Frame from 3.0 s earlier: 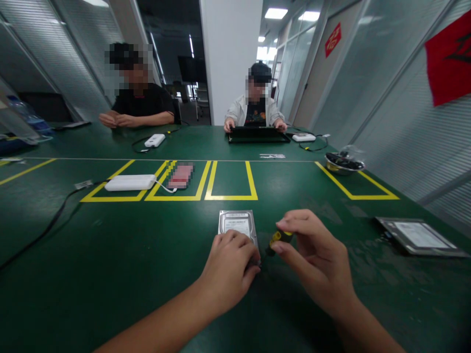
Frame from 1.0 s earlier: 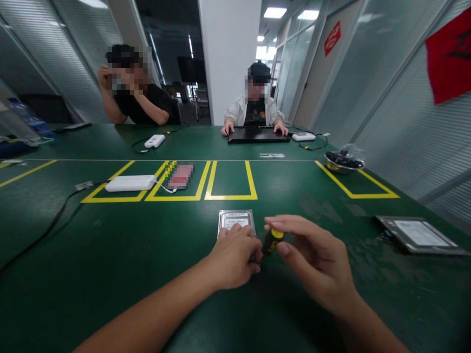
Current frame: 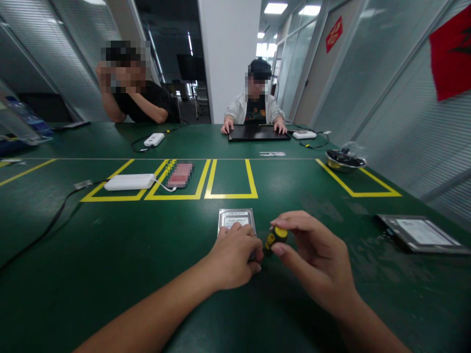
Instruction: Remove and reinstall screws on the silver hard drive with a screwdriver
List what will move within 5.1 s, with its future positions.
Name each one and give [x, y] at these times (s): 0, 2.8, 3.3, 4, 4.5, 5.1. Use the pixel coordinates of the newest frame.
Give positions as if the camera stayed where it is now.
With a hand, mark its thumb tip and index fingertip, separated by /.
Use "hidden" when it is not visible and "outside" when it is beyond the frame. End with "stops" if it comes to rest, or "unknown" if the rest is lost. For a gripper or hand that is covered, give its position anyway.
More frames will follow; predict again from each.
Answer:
black and yellow screwdriver: [272, 242] [295, 220] [295, 221] [292, 218] stops
right hand: [276, 245]/[278, 228] [300, 228]/[297, 222] [299, 228]/[296, 221] [292, 230]/[293, 217] [284, 228]/[285, 213] [284, 229]/[285, 213]

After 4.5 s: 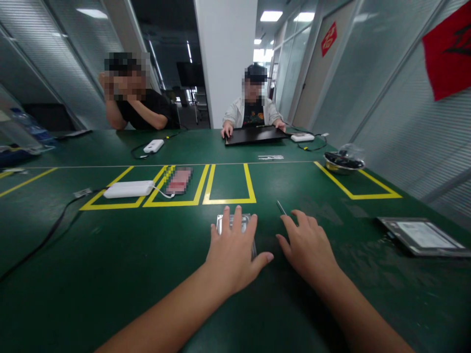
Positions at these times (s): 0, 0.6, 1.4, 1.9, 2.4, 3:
silver hard drive: [236, 242] [236, 242] [239, 251] [236, 253] [234, 262] [238, 283]
left hand: [270, 254]/[256, 215] [262, 247]/[253, 207] [257, 267]/[264, 213] [211, 220]/[217, 219] [202, 269]/[218, 242] [196, 258]/[217, 242]
right hand: [282, 233]/[283, 219] [282, 235]/[282, 218] [282, 234]/[282, 218] [268, 261]/[240, 240] [258, 279]/[209, 234] [256, 306]/[223, 255]

